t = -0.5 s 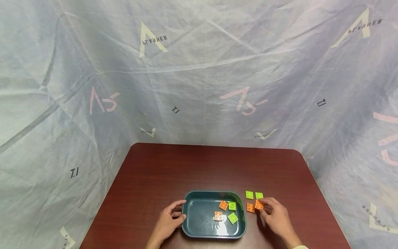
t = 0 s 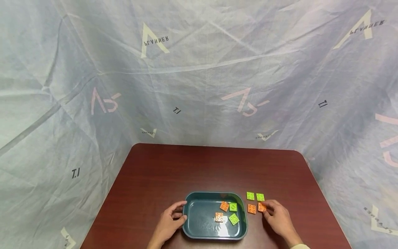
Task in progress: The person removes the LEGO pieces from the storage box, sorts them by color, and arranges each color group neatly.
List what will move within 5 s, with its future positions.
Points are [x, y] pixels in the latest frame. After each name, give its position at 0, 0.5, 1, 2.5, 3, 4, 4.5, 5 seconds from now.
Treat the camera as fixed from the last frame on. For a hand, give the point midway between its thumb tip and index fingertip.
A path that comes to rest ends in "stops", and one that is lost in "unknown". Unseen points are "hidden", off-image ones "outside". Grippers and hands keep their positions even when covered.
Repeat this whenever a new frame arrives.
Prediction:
right hand: [263, 208] [263, 209] [262, 210] [246, 206] [233, 207] [217, 215] [216, 217] [216, 218]

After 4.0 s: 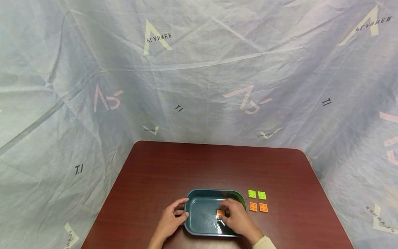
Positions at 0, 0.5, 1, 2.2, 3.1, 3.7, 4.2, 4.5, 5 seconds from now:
orange square LEGO piece: [221, 214] [220, 214] [220, 214] [219, 214] [223, 209] [227, 206] [231, 205] [236, 204] [245, 202]
right hand: [219, 212] [218, 214] [217, 216] [217, 216] [220, 210] [225, 207] [230, 205] [235, 205] [244, 202]

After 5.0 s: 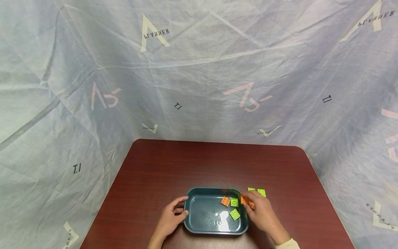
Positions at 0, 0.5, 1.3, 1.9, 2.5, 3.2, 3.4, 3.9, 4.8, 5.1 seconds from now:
orange square LEGO piece: [244, 201] [253, 202] [264, 204] [270, 205] [274, 207] stops
right hand: [244, 201] [252, 202] [262, 203] [269, 205] [273, 208] [274, 208] [273, 208] [271, 205] [259, 198] [252, 200]

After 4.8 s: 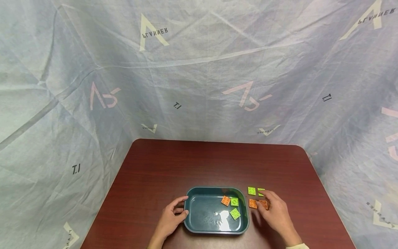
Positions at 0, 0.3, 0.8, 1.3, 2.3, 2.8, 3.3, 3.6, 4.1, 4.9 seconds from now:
lime green square LEGO piece: [235, 214] [235, 214] [235, 214] [235, 214] [235, 214] [232, 213] [232, 214] [232, 213] [231, 212] [225, 212]
right hand: [259, 198] [252, 199] [241, 203] [232, 203] [228, 208] [230, 212] [227, 213] [226, 214] stops

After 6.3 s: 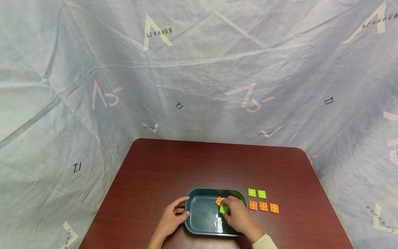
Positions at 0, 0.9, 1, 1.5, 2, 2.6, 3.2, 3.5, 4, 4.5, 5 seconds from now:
lime green square LEGO piece: [224, 209] [230, 203] [231, 203] [236, 201] [242, 197] [253, 192] [264, 194] [269, 194] [273, 195] stops
right hand: [222, 211] [229, 205] [230, 205] [235, 203] [241, 198] [253, 193] [264, 194] [269, 195] [273, 196] stops

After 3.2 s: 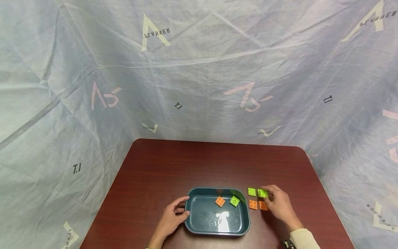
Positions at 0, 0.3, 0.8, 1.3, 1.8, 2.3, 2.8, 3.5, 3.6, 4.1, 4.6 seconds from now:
lime green square LEGO piece: [264, 193] [268, 193] [273, 195] stops
right hand: [264, 193] [269, 194] [273, 195] [274, 197] [274, 197] [272, 195] [268, 191] [255, 190] [253, 191] [240, 195] [230, 198]

